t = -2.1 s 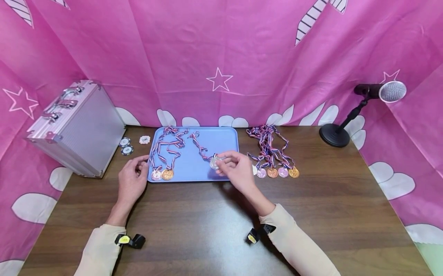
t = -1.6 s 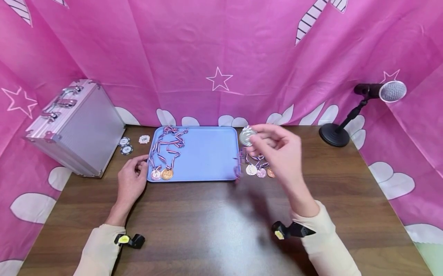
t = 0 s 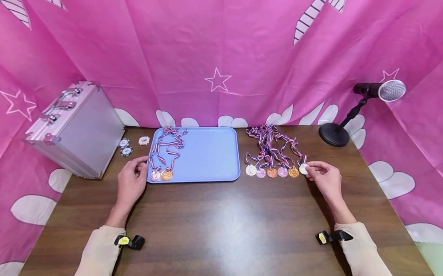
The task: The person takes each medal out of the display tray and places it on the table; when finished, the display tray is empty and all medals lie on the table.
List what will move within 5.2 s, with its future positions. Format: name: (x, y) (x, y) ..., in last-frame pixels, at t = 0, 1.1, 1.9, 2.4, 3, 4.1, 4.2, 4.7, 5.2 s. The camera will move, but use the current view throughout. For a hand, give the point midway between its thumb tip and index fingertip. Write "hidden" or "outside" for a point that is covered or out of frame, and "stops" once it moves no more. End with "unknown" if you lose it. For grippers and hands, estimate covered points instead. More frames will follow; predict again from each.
gold medal with striped ribbon: (167, 176) (167, 176) (167, 176) (167, 176) (167, 176) (198, 174) (201, 174) (202, 174) (209, 167)
right hand: (297, 165) (298, 168) (265, 172) (225, 170) (176, 176) (192, 169) (195, 169) (195, 172) (204, 162)

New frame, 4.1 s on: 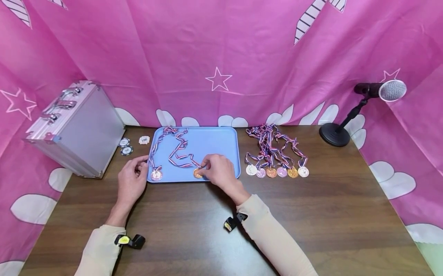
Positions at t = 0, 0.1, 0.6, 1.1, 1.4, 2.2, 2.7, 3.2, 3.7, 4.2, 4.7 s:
gold medal with striped ribbon: (199, 173) (201, 174) (202, 173) (210, 167) (221, 158) (303, 96) (302, 137) (314, 165) (313, 171) stops
right hand: (192, 169) (195, 169) (195, 172) (204, 161) (214, 153) (300, 92) (297, 134) (307, 160) (307, 165) (306, 167) (310, 165)

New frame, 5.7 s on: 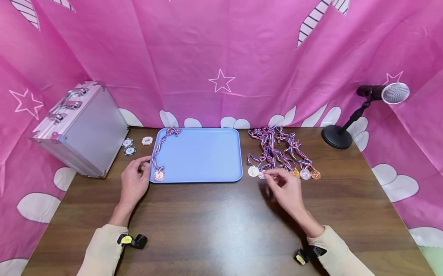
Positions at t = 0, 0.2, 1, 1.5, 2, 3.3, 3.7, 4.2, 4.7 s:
silver medal with striped ribbon: (159, 176) (159, 176) (159, 176) (159, 176) (158, 176) (200, 174) (202, 173) (213, 151) (263, 128)
right hand: (256, 174) (240, 177) (206, 178) (168, 176) (158, 172) (193, 173) (195, 168) (207, 147) (257, 122)

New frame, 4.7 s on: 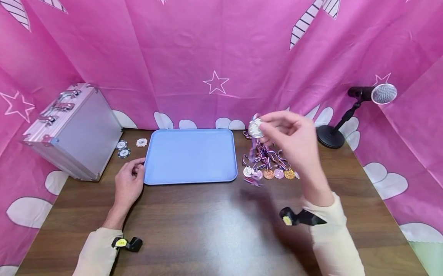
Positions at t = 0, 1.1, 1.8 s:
silver medal with striped ribbon: (257, 128) (317, 155) (319, 172)
right hand: (251, 123) (310, 151) (313, 167)

